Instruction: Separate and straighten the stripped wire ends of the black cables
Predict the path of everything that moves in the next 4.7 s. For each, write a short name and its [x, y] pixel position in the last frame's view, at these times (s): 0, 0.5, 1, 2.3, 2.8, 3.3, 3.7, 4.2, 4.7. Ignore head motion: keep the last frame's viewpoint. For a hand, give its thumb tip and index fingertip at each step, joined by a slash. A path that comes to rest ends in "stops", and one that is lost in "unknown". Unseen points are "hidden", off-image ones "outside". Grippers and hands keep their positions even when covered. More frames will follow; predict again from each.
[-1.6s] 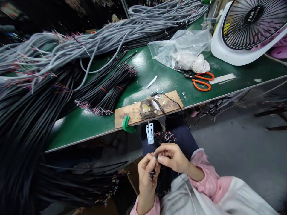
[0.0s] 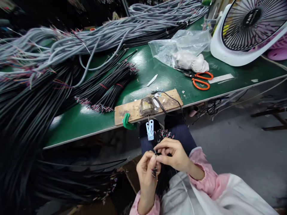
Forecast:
single black cable with stripped ends: [155, 158] [152, 154] [146, 150] [151, 150] [148, 165] outside hidden hidden hidden
bundle of short black cables: [164, 143] [164, 143] [164, 143] [164, 143] [155, 147] [152, 160] [153, 175] [152, 175] [149, 183]
left hand: [153, 156]/[156, 163] [152, 153]/[153, 162] [144, 149]/[146, 157] [153, 149]/[153, 155] [145, 165]/[147, 172] [147, 214]/[158, 211] outside [165, 183]/[157, 168] [147, 183]/[145, 177]
right hand: [155, 156]/[155, 154] [156, 149]/[154, 149] [153, 129]/[150, 137] [155, 131]/[156, 141] [161, 147]/[163, 144] [157, 166]/[153, 159] [161, 178]/[157, 170] [157, 188]/[152, 179] [157, 181]/[153, 171]

